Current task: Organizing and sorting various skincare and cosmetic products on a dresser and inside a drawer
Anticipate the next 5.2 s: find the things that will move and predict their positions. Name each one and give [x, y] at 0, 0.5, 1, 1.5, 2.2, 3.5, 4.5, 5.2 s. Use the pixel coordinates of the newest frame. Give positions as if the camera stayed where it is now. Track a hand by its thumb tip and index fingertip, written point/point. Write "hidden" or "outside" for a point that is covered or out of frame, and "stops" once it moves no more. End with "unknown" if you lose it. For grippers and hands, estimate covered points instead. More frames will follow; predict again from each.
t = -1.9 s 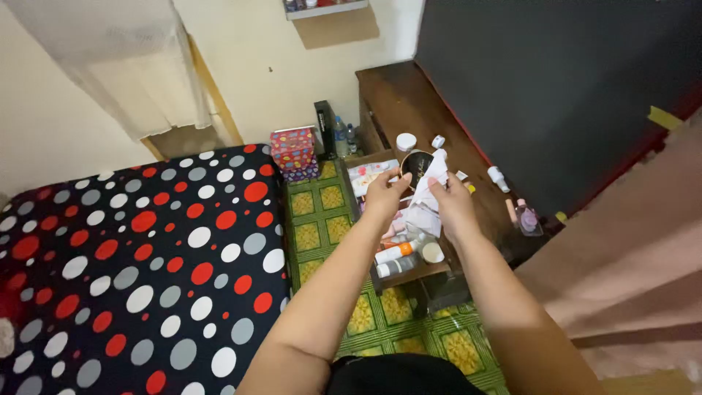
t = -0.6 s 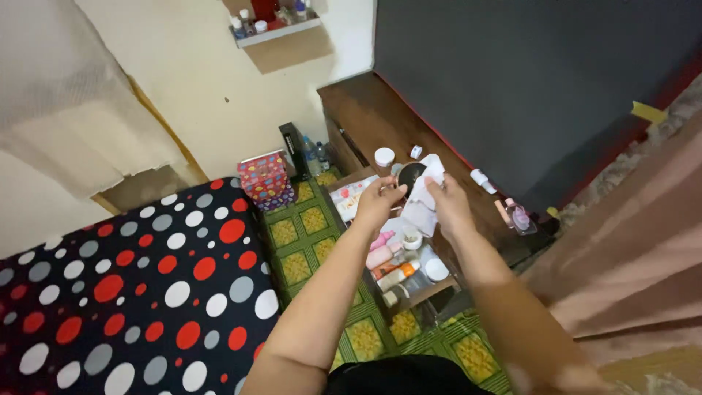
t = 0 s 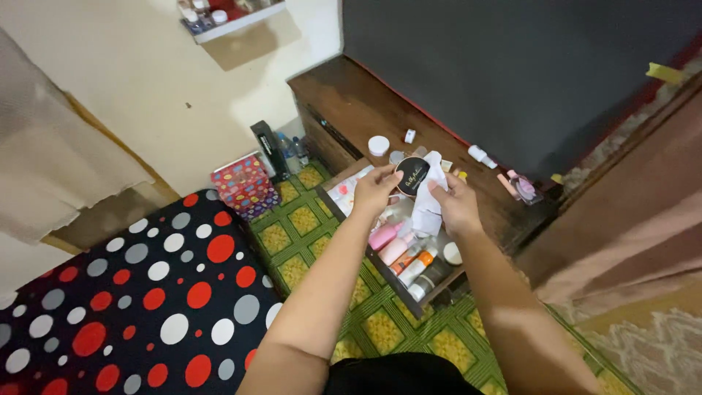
round black tin with gold lettering: [412, 176] [414, 169] [404, 138] [391, 134] [409, 117] [402, 81] [379, 89] [386, 137]
white cleaning wipe: [429, 196] [433, 190] [419, 158] [399, 152] [418, 139] [407, 84] [374, 96] [382, 144]
left hand: [399, 173]/[397, 169] [402, 166]/[397, 164] [395, 145]/[393, 134] [383, 136]/[386, 128] [400, 118]/[401, 114] [401, 80]/[409, 75] [380, 87]/[385, 90] [380, 137]/[386, 135]
right hand: [430, 183]/[427, 174] [433, 175]/[432, 166] [420, 145]/[421, 139] [400, 143]/[402, 139] [418, 128]/[420, 124] [409, 72]/[413, 78] [373, 91]/[376, 95] [381, 140]/[389, 146]

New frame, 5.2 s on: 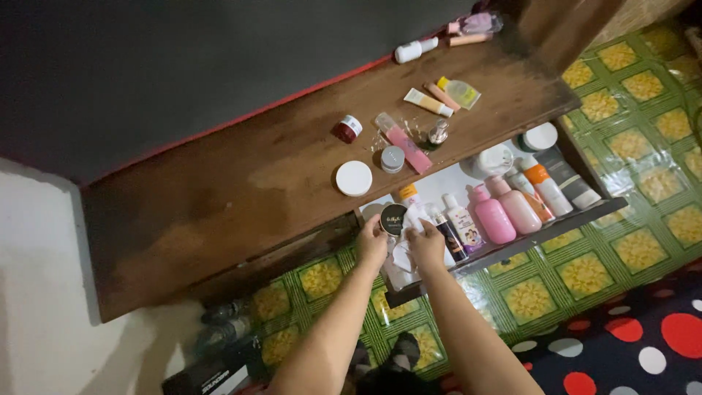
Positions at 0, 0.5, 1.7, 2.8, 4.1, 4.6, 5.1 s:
white cleaning wipe: [410, 230] [403, 215] [405, 232] [401, 221] [476, 173] [402, 185] [410, 189]
round cream jar with white lid: [353, 178] [353, 178] [353, 178] [353, 178] [353, 178] [382, 201] [390, 200]
left hand: [387, 228]/[379, 215] [386, 224]/[374, 205] [390, 230]/[376, 208] [391, 236]/[383, 216] [404, 171]/[401, 159] [379, 195]/[366, 181] [397, 185]/[395, 185]
right hand: [407, 231]/[415, 220] [402, 220]/[413, 212] [411, 226]/[399, 205] [414, 225]/[401, 204] [474, 184]/[486, 170] [404, 200]/[409, 180] [407, 194]/[413, 190]

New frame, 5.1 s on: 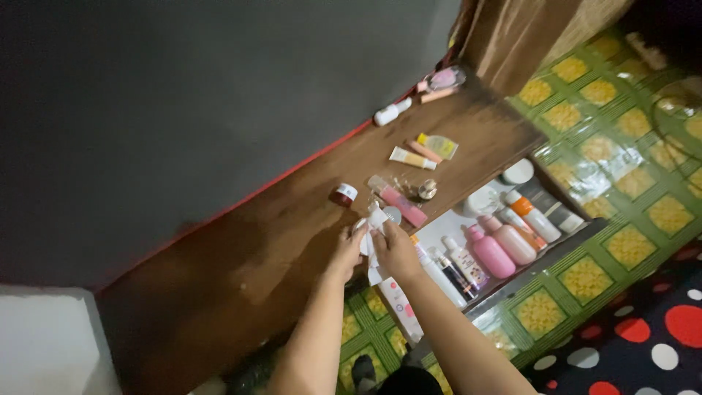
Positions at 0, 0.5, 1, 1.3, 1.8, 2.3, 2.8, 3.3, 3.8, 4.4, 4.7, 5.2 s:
white cleaning wipe: [375, 228] [516, 190] [701, 235] outside outside outside [691, 216] [691, 225] outside outside outside outside
round cream jar with white lid: [363, 238] [445, 240] [646, 245] outside [678, 272] [686, 265] [641, 247] [647, 265] [663, 244] [644, 266] [667, 263] [681, 272]
left hand: [364, 225]/[363, 225] [479, 197]/[478, 196] [634, 200]/[623, 186] [684, 251]/[650, 204] [659, 231]/[636, 221] [645, 244]/[631, 242] [628, 241]/[599, 230] [625, 252]/[606, 244] [603, 218]/[600, 213] [621, 241]/[598, 209] [628, 234]/[617, 186] [674, 263]/[642, 223]
right hand: [373, 233]/[379, 228] [500, 214]/[519, 191] outside outside outside outside [680, 233]/[657, 215] [691, 239]/[693, 216] outside outside/[694, 235] outside outside

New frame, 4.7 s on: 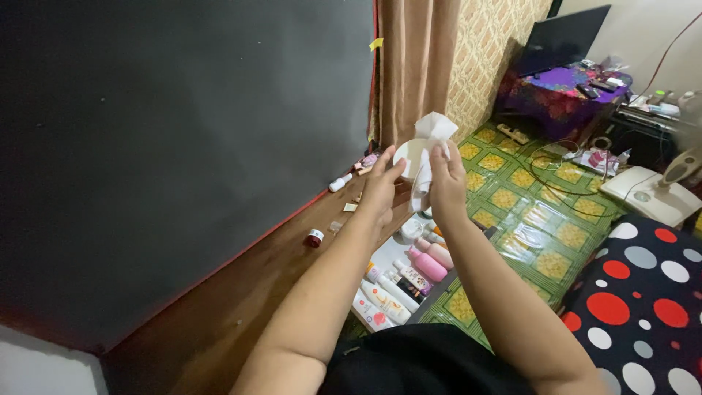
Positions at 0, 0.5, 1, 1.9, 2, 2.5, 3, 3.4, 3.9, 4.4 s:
white cleaning wipe: [432, 140] [429, 141] [441, 133] [431, 140] [430, 140] [437, 138] [440, 167] stops
round cream jar with white lid: [410, 159] [416, 161] [426, 168] [417, 171] [419, 176] [428, 167] [417, 167] [423, 159] [427, 161] [423, 170]
left hand: [403, 160]/[397, 145] [421, 163]/[419, 161] [419, 150]/[432, 149] [411, 151]/[422, 147] [414, 158]/[425, 154] [419, 151]/[430, 142] [415, 158]/[405, 139] [419, 159]/[405, 151] [418, 158]/[412, 151] [415, 162]/[409, 154]
right hand: [436, 149]/[431, 137] [438, 138]/[432, 140] [453, 141]/[446, 127] [435, 152]/[439, 138] [442, 145]/[436, 137] [453, 140]/[437, 132] [437, 158]/[427, 153] [440, 152]/[436, 146] [441, 153]/[437, 143] [438, 157]/[433, 150]

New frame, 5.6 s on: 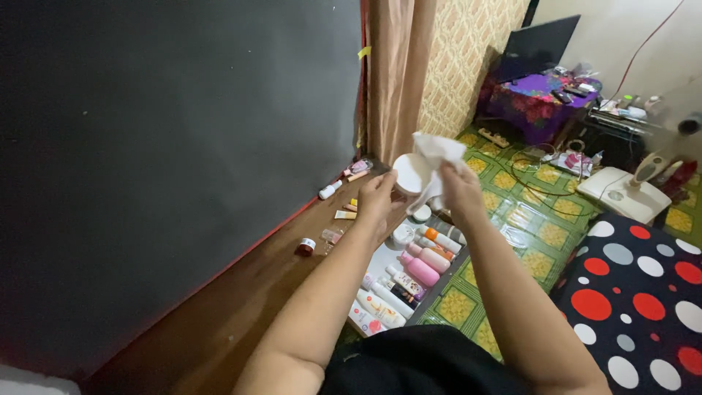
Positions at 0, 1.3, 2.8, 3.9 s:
white cleaning wipe: [437, 160] [422, 206] [415, 155] [400, 150]
round cream jar with white lid: [411, 173] [418, 170] [400, 172] [382, 152]
left hand: [394, 172]/[399, 174] [391, 161]/[404, 165] [384, 162]/[407, 168] [378, 150]/[376, 138]
right hand: [443, 166]/[436, 162] [418, 201]/[412, 191] [421, 165]/[421, 148] [405, 154]/[405, 135]

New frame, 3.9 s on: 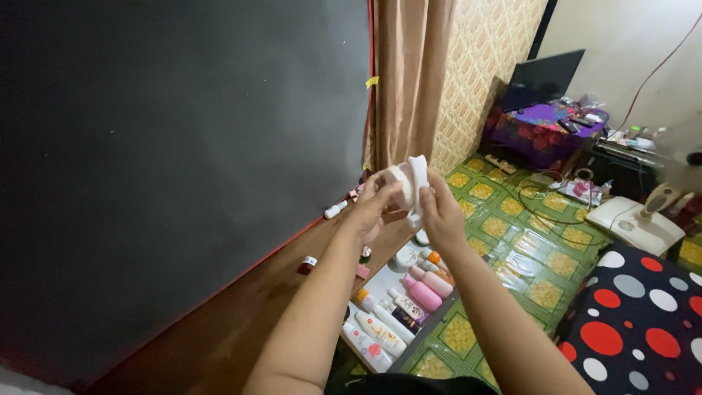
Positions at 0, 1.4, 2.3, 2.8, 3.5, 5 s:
white cleaning wipe: [418, 184] [432, 173] [438, 184] [424, 182] [415, 193] [452, 205]
round cream jar with white lid: [399, 185] [409, 185] [420, 195] [412, 191] [398, 187] [438, 201]
left hand: [396, 183]/[394, 171] [409, 190]/[393, 180] [409, 194]/[403, 195] [403, 190]/[398, 181] [389, 190]/[385, 182] [423, 204]/[421, 194]
right hand: [423, 189]/[423, 170] [428, 186]/[439, 163] [437, 193]/[435, 173] [421, 201]/[419, 179] [416, 209]/[423, 183] [444, 223]/[448, 200]

